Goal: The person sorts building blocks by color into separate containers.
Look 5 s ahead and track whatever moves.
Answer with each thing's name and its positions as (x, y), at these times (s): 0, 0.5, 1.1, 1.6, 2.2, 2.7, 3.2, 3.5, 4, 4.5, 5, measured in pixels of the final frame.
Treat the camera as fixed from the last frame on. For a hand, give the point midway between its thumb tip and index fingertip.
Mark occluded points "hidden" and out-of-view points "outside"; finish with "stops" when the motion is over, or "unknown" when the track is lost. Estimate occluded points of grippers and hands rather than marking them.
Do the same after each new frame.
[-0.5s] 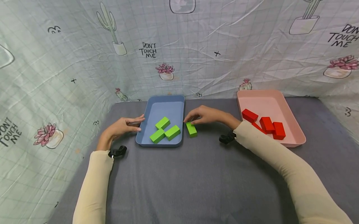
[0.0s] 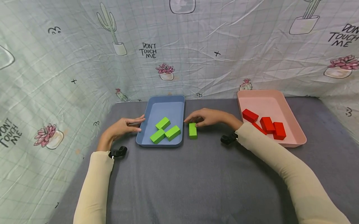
green block: (192, 131) (194, 133) (195, 128) (196, 125) (197, 124) (197, 122) (196, 121) (194, 120) (192, 118) (186, 118) (184, 117)
right hand: (189, 124) (193, 133) (193, 129) (194, 126) (194, 125) (195, 123) (194, 122) (193, 121) (190, 120) (184, 119) (182, 118)

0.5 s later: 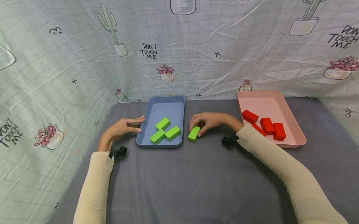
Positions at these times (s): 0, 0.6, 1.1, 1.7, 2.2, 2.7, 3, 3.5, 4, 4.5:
green block: (194, 134) (195, 128) (196, 126) (197, 124) (197, 123) (196, 122) (195, 121) (192, 119) (186, 118) (184, 117)
right hand: (193, 134) (193, 130) (194, 127) (194, 125) (195, 124) (194, 123) (193, 122) (190, 120) (184, 119) (182, 119)

